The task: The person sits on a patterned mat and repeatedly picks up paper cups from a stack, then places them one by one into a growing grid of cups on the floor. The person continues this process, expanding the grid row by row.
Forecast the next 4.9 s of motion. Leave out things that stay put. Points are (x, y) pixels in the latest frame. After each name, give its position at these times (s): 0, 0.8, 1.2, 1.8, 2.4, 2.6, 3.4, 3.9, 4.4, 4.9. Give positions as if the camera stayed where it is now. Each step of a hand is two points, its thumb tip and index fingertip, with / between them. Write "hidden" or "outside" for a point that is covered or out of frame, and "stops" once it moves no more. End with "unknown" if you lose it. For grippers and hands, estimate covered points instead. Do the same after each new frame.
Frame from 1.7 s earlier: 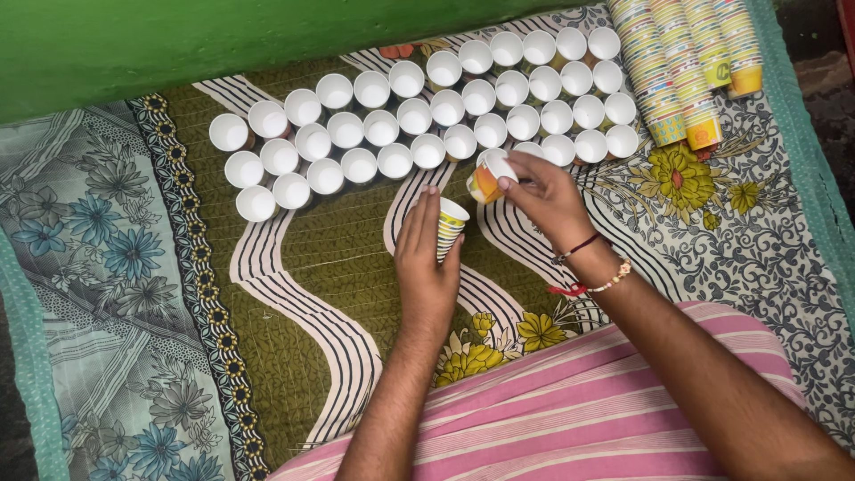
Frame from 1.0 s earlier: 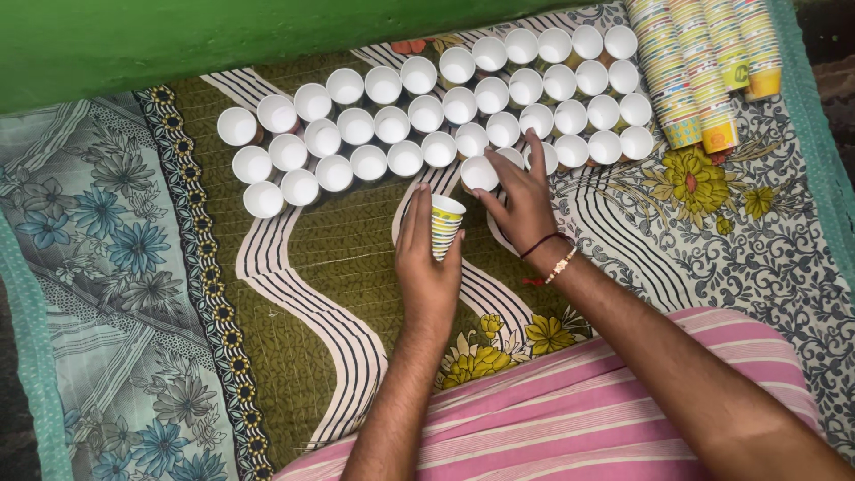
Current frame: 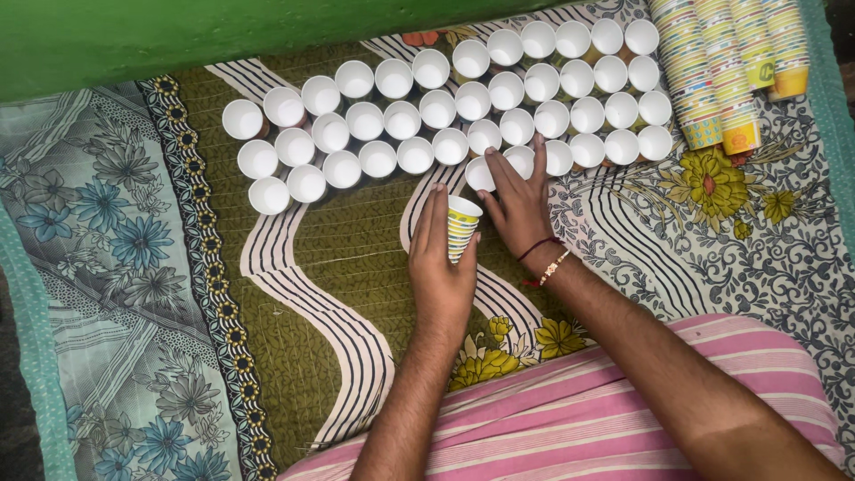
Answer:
short stack of striped paper cups: (461, 227) (462, 232) (448, 233) (498, 220) (518, 228) (506, 241) (507, 250) (505, 250) (538, 226) (539, 227)
left hand: (475, 237)/(441, 186) (477, 240)/(444, 190) (470, 225)/(412, 192) (512, 235)/(456, 192) (510, 264)/(479, 204) (507, 249)/(473, 201) (504, 252)/(488, 214) (497, 251)/(484, 215) (448, 234)/(420, 199) (457, 265)/(421, 230)
right hand: (485, 193)/(489, 148) (500, 206)/(491, 185) (473, 251)/(466, 218) (487, 243)/(508, 187) (510, 253)/(524, 193) (507, 264)/(506, 206) (502, 267)/(497, 210) (499, 270)/(494, 210) (521, 244)/(535, 189) (521, 242)/(537, 190)

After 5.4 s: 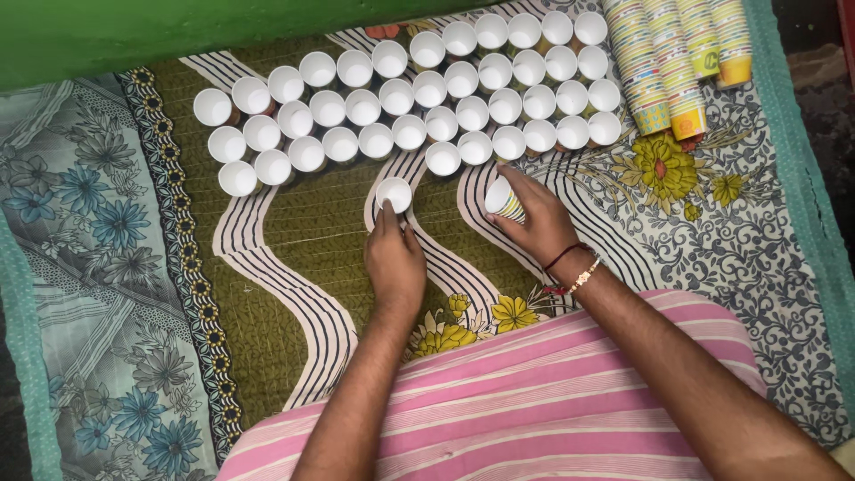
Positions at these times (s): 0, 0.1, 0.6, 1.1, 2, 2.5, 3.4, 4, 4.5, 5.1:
short stack of striped paper cups: (505, 200) (508, 197) (516, 197) (514, 201) (485, 210) (466, 226) (465, 228) (512, 186) (514, 188) (507, 193)
paper cup with white inside: (393, 195) (396, 185) (409, 168) (406, 166) (411, 161) stops
paper cup with white inside: hidden hidden hidden hidden hidden hidden hidden (382, 176) (365, 180) (366, 185)
left hand: (408, 230)/(386, 201) (411, 221)/(389, 193) (414, 203)/(394, 171) (415, 203)/(391, 168) (476, 243)/(453, 201) (470, 231)/(446, 188) (465, 235)/(450, 197) (397, 193)/(363, 153) (380, 196)/(353, 160) (389, 207)/(347, 188)
right hand: (489, 219)/(500, 165) (491, 215)/(504, 161) (497, 215)/(511, 160) (497, 219)/(508, 162) (469, 224)/(481, 172) (465, 239)/(455, 186) (462, 245)/(452, 185) (492, 202)/(511, 145) (493, 202)/(511, 147) (487, 207)/(503, 152)

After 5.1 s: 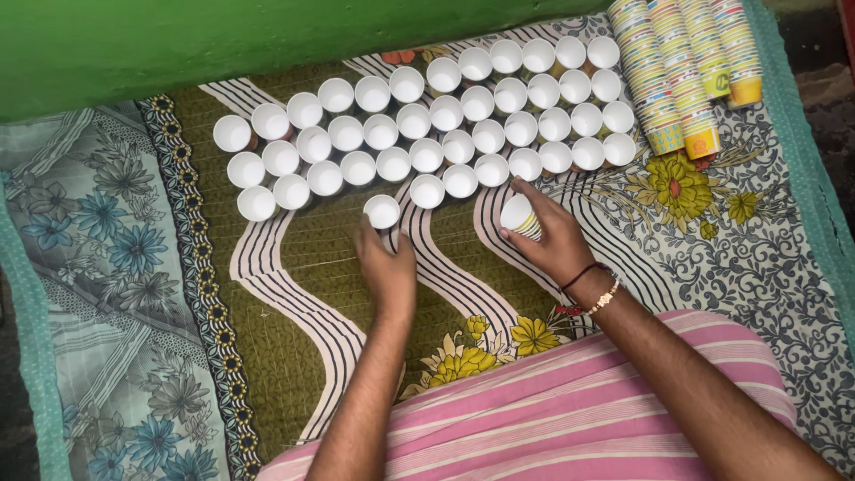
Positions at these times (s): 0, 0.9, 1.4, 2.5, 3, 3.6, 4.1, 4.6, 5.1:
short stack of striped paper cups: (522, 218) (521, 219) (517, 230) (502, 215) (486, 233) (482, 235) (495, 228) (529, 207) (528, 211)
paper cup with white inside: (382, 212) (393, 200) stops
paper cup with white inside: hidden hidden hidden hidden hidden hidden (463, 223) (381, 205) (363, 215)
left hand: (404, 233)/(362, 214) (419, 241)/(381, 207) (500, 260)/(463, 208) (475, 238)/(447, 193) (486, 238)/(464, 204) (481, 239)/(467, 203) (458, 230)/(443, 204) (395, 218)/(361, 182) (377, 230)/(349, 200)
right hand: (502, 232)/(518, 178) (502, 236)/(516, 181) (511, 203)/(507, 187) (484, 229)/(508, 170) (481, 245)/(473, 197) (479, 258)/(466, 202) (480, 250)/(480, 194) (513, 226)/(525, 172) (512, 229)/(523, 174)

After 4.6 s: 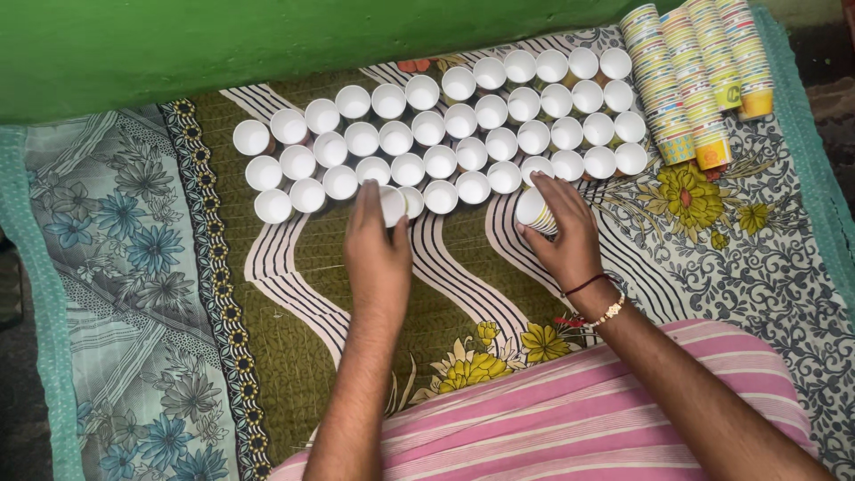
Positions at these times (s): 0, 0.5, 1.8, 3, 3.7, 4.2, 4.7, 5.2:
short stack of striped paper cups: (537, 211) (537, 215) (528, 221) (506, 234) (491, 247) (488, 245) (524, 224) (528, 222)
paper cup with white inside: (391, 206) (373, 216) (369, 214) (372, 205) stops
paper cup with white inside: hidden hidden hidden hidden hidden hidden (400, 207) (338, 213)
left hand: (405, 219)/(372, 183) (386, 231)/(359, 200) (392, 237)/(347, 220) (494, 240)/(477, 199) (489, 252)/(467, 210) (485, 250)/(466, 211) (415, 217)/(379, 178) (353, 220)/(317, 188)
right hand: (521, 229)/(534, 176) (519, 233)/(533, 179) (511, 239)/(523, 187) (495, 247)/(504, 197) (483, 261)/(480, 209) (480, 262)/(477, 210) (504, 243)/(517, 189) (507, 240)/(519, 190)

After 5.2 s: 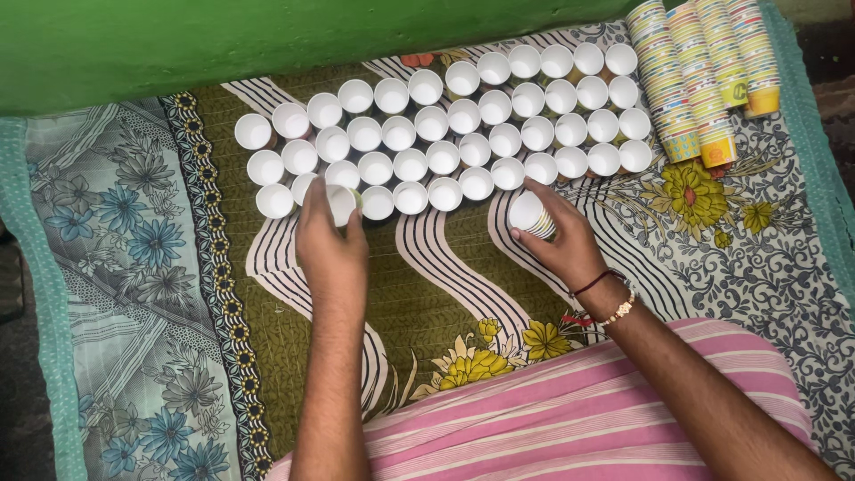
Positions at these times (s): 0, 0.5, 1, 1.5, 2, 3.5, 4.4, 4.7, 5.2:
short stack of striped paper cups: (533, 215) (534, 216) (535, 214) (534, 214) (531, 211) (494, 247) (529, 219) (541, 208) (544, 204)
paper cup with white inside: hidden hidden hidden hidden hidden hidden (409, 198) (367, 199) (320, 213)
left hand: (356, 212)/(320, 179) (355, 228)/(323, 194) (359, 231)/(308, 205) (374, 240)/(321, 232) (370, 235)/(318, 217) (497, 250)/(476, 206) (424, 207)/(385, 170) (383, 206)/(341, 166) (341, 216)/(294, 183)
right hand: (512, 234)/(525, 182) (515, 234)/(528, 181) (515, 231)/(528, 178) (515, 232)/(526, 179) (513, 230)/(523, 177) (488, 263)/(486, 207) (509, 239)/(525, 184) (520, 227)/(538, 173) (525, 222)/(542, 169)

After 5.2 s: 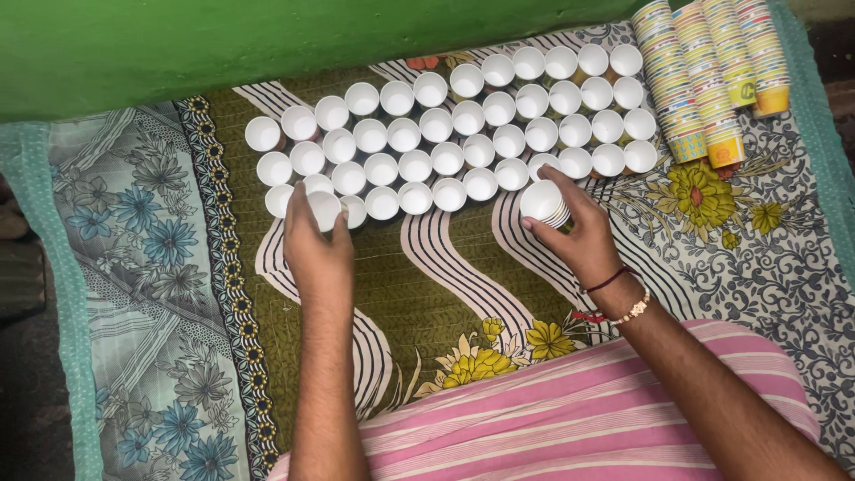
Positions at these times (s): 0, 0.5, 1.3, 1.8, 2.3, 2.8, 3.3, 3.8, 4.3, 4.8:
short stack of striped paper cups: (545, 204) (533, 214) (532, 210) (534, 211) (531, 214) (511, 235) (495, 251) (492, 249) (499, 249) (536, 211)
paper cup with white inside: (322, 211) (311, 226) (312, 227) (316, 225) (312, 220) (315, 218) (315, 218) (315, 218) (315, 218) hidden
paper cup with white inside: hidden hidden hidden hidden hidden hidden hidden (479, 245) (474, 240) (334, 197)
left hand: (345, 215)/(299, 183) (330, 231)/(285, 203) (331, 240)/(284, 226) (344, 240)/(307, 230) (340, 234)/(310, 218) (492, 243)/(473, 201) (498, 262)/(485, 219) (491, 262)/(476, 221) (481, 254)/(465, 213) (345, 212)/(306, 168)
right hand: (525, 222)/(543, 170) (514, 234)/(529, 180) (514, 230)/(530, 175) (515, 231)/(531, 177) (512, 234)/(527, 179) (498, 253)/(511, 202) (493, 267)/(492, 216) (489, 270)/(479, 213) (485, 272)/(484, 215) (517, 232)/(532, 175)

